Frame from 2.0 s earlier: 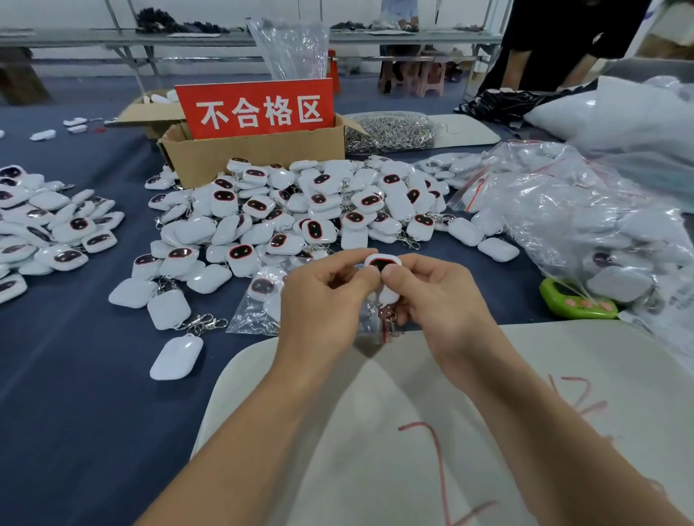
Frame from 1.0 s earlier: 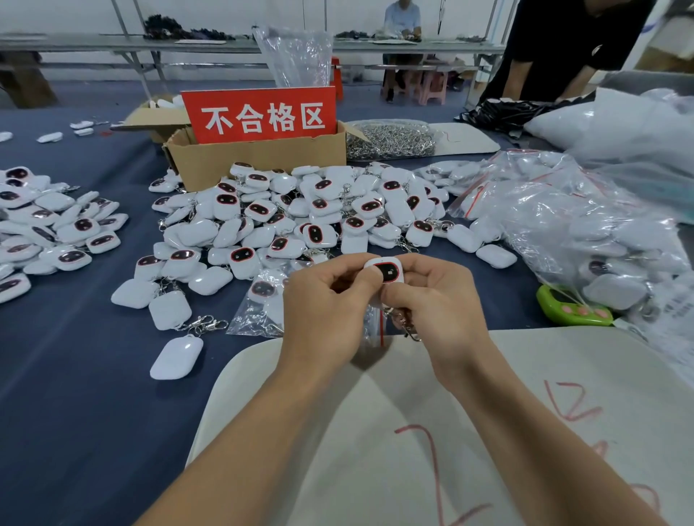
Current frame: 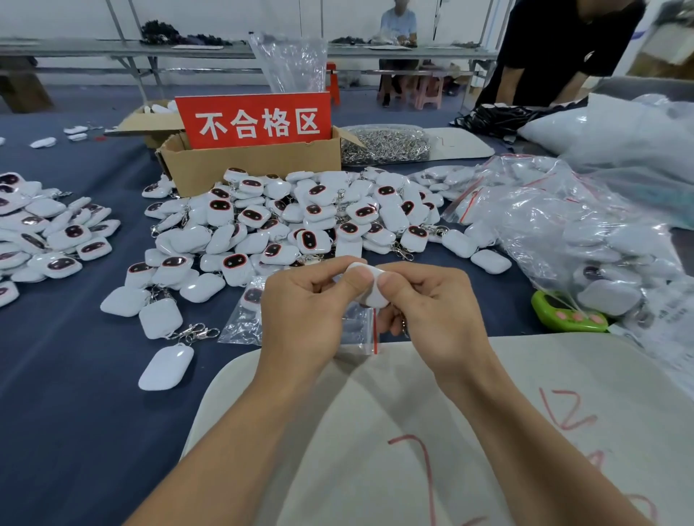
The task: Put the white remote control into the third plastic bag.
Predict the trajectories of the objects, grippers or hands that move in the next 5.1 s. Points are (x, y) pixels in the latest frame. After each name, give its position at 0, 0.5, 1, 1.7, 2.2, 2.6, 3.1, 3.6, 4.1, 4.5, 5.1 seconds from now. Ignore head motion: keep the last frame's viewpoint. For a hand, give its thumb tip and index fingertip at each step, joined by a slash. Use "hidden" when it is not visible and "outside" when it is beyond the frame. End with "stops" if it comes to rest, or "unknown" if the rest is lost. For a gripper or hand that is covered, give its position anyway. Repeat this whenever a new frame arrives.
small clear zip bag with red seal: (256, 314) (256, 314) (287, 300) (291, 302) (308, 277) (272, 239) (305, 300) (323, 301) (335, 304) stops
white keychain remote: (369, 284) (378, 273) (393, 299) hidden hidden hidden hidden hidden hidden hidden hidden
white keychain remote: (414, 239) (414, 239) (414, 239) (414, 239) (414, 239) (409, 243) (429, 290) (401, 313) (430, 272) (408, 273) (381, 288)
left hand: (367, 266)/(373, 267) (353, 256)/(367, 278) (373, 306)/(377, 272) (369, 300)/(383, 236) (279, 251)/(274, 207) (248, 222)/(241, 164) (381, 326)/(396, 295) (266, 276)/(287, 275) (311, 293)/(315, 268) (319, 274)/(329, 282) (371, 285)/(393, 271)
right hand: (380, 275)/(356, 274) (382, 282)/(373, 263) (396, 282)/(415, 289) (379, 313)/(358, 298) (404, 281)/(405, 249) (385, 271)/(402, 240) (437, 306)/(423, 274) (403, 320)/(388, 300) (418, 286)/(424, 272) (406, 272)/(392, 276) (383, 285)/(362, 290)

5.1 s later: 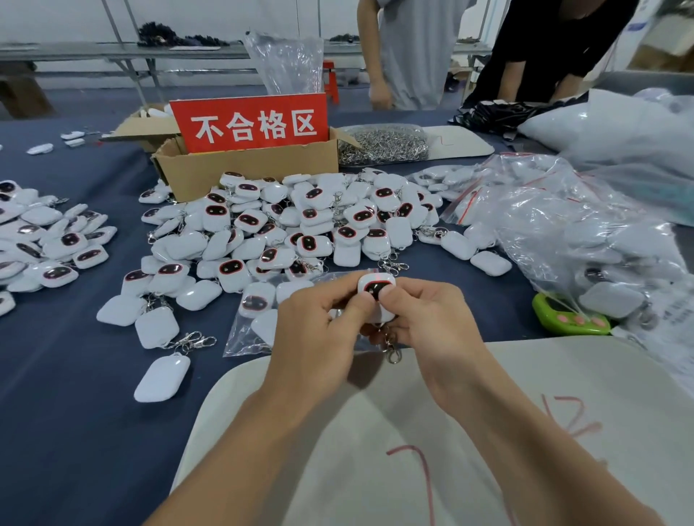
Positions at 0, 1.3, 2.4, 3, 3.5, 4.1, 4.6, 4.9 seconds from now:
white keychain remote: (377, 296) (376, 296) (413, 287) (385, 286) (393, 280) (397, 306) (383, 303) hidden
left hand: (368, 292)/(390, 277) (365, 314)/(380, 258) (395, 315)/(365, 325) (365, 299)/(358, 330) (358, 308)/(359, 321) (358, 299)/(357, 316) (365, 299)/(363, 317) (360, 295)/(359, 311)
right hand: (381, 291)/(359, 296) (389, 285)/(385, 281) (424, 267)/(426, 284) (403, 282)/(399, 294) (414, 275)/(406, 284) (412, 300)/(419, 316) (397, 302)/(390, 307) (366, 307)/(351, 323)

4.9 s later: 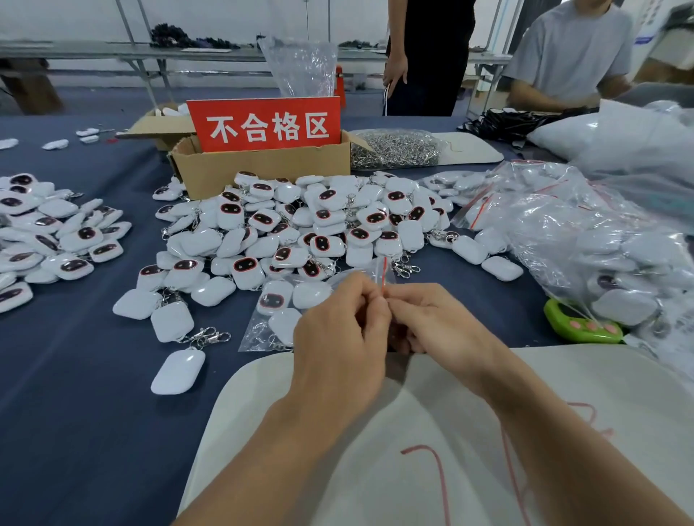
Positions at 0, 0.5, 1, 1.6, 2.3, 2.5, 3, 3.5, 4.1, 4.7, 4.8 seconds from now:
small clear zip bag with red seal: (304, 304) (255, 220) (289, 310) (310, 309) (265, 322) stops
white keychain remote: (470, 249) (470, 249) (430, 276) (410, 296) (427, 277) (427, 282) (417, 284) (397, 297) (378, 291) (384, 293) (387, 291)
left hand: (376, 295)/(375, 310) (229, 203)/(241, 216) (376, 320)/(374, 329) (242, 305)/(265, 277) (257, 292)/(269, 272) (255, 299)/(268, 266) (226, 303)/(254, 260) (379, 290)/(387, 269) (372, 284)/(385, 274) (375, 288)/(374, 278) (378, 293)/(375, 281)
right hand: (380, 307)/(365, 323) (451, 291)/(447, 261) (424, 282)/(430, 267) (429, 294)/(407, 308) (421, 286)/(409, 283) (418, 294)/(418, 282) (419, 288)/(405, 283) (396, 290)/(382, 295) (378, 314)/(362, 297) (387, 298)/(387, 289) (390, 296)/(397, 286)

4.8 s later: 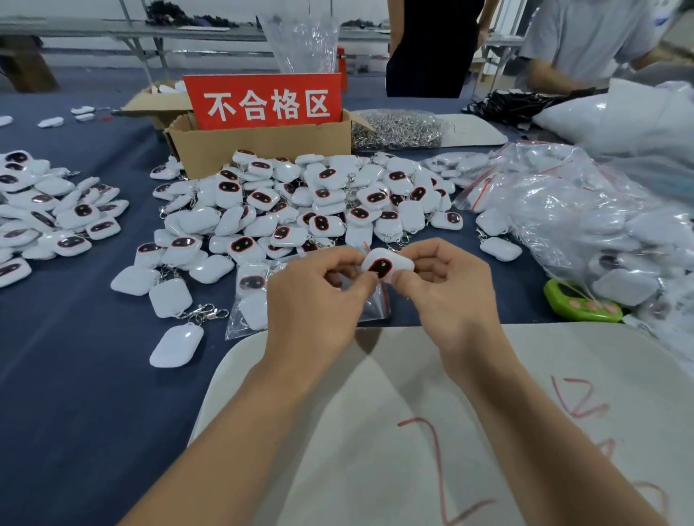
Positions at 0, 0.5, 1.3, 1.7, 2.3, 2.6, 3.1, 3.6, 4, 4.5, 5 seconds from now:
small clear zip bag with red seal: (260, 296) (260, 296) (260, 296) (260, 296) (260, 296) (260, 296) (308, 274) (283, 276) (272, 275) (304, 220) (329, 284)
white keychain remote: (386, 265) (369, 264) (379, 263) (393, 263) (391, 264) (391, 262) (404, 258) (392, 268) hidden hidden hidden
white keychain remote: (388, 226) (388, 226) (388, 226) (388, 226) (388, 226) (388, 226) (388, 226) (388, 226) (388, 226) (388, 226) (398, 250)
left hand: (377, 270)/(374, 258) (352, 255)/(358, 234) (344, 239)/(361, 241) (249, 276)/(273, 252) (261, 289)/(297, 255) (280, 269)/(302, 247) (382, 278)/(367, 278) (364, 278)/(355, 294) (365, 270)/(362, 286) (284, 223)/(293, 243) (294, 242)/(310, 253)
right hand: (389, 274)/(396, 263) (384, 290)/(374, 237) (398, 248)/(387, 288) (412, 243)/(394, 279) (409, 244)/(392, 276) (408, 241)/(393, 271) (419, 246)/(404, 263) (404, 286)/(400, 262) (373, 286)/(349, 281) (375, 258)/(386, 211) (396, 260)/(400, 255)

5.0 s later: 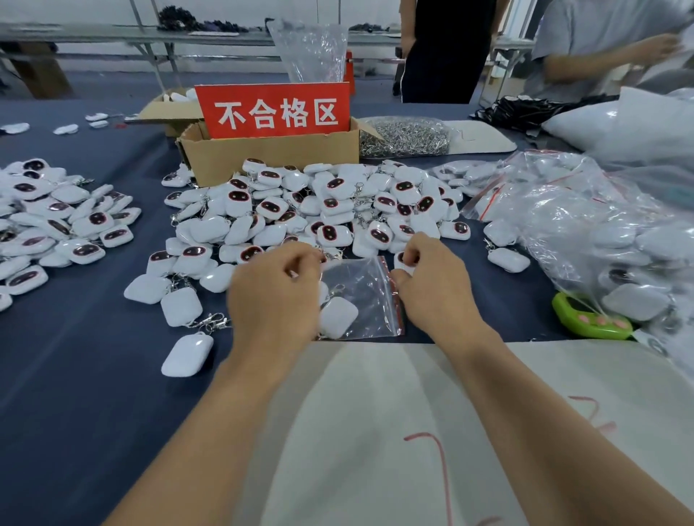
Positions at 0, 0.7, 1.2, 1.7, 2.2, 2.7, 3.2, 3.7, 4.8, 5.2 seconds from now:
small clear zip bag with red seal: (338, 299) (275, 304) stops
white keychain remote: (406, 261) (436, 274) (434, 275) (405, 278) (394, 278) (396, 268) (389, 266) (386, 267) (418, 284) (416, 280)
left hand: (303, 254)/(319, 265) (286, 265)/(298, 255) (262, 286)/(288, 274) (388, 272)/(395, 251) (388, 268)/(391, 251) (385, 279)/(380, 262) (384, 268)/(393, 258) (381, 254)/(394, 260) (245, 245)/(252, 225) (256, 275)/(274, 289)
right hand: (403, 271)/(407, 265) (419, 286)/(420, 277) (433, 271)/(422, 271) (404, 273)/(382, 270) (389, 291)/(367, 275) (399, 281)/(389, 264) (406, 287)/(396, 234) (388, 268)/(379, 272) (416, 273)/(426, 277) (416, 270)/(428, 285)

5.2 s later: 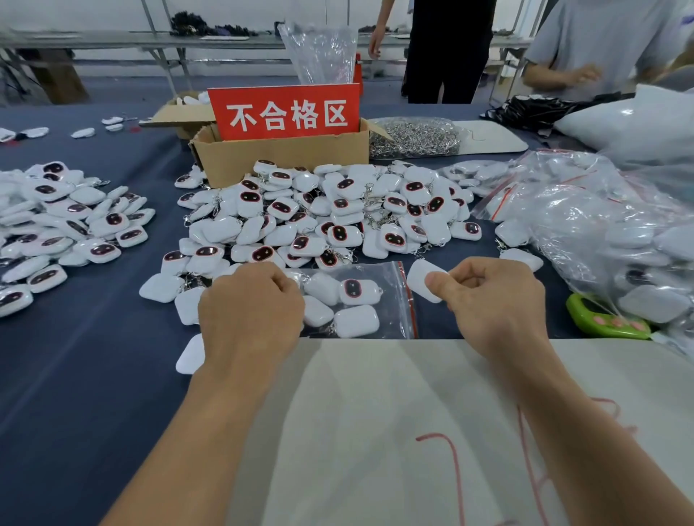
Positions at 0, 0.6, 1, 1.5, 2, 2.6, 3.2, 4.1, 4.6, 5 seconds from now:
small clear zip bag with red seal: (342, 303) (342, 303) (314, 295) (300, 301) (357, 277) (326, 297) (307, 303) (299, 305) stops
white keychain remote: (427, 280) (429, 282) (396, 288) hidden hidden hidden hidden hidden hidden hidden
white keychain remote: (522, 259) (522, 259) (522, 259) (522, 259) (502, 264) (481, 269) (415, 293) (418, 274) stops
left hand: (267, 274)/(285, 288) (348, 269)/(349, 254) (397, 296)/(384, 314) (402, 285)/(400, 297) (341, 245)/(351, 268) (413, 308)/(401, 321) (399, 277)/(417, 251) (407, 279)/(413, 272) (398, 266)/(405, 256) (403, 269)/(408, 259)
right hand: (426, 270)/(439, 286) (431, 270)/(445, 295) (407, 296)/(405, 308) (401, 311)/(400, 322) (485, 264)/(476, 242) (478, 282)/(473, 259) (405, 285)/(405, 282) (426, 283)/(413, 267) (413, 286)/(407, 260) (419, 288)/(405, 266)

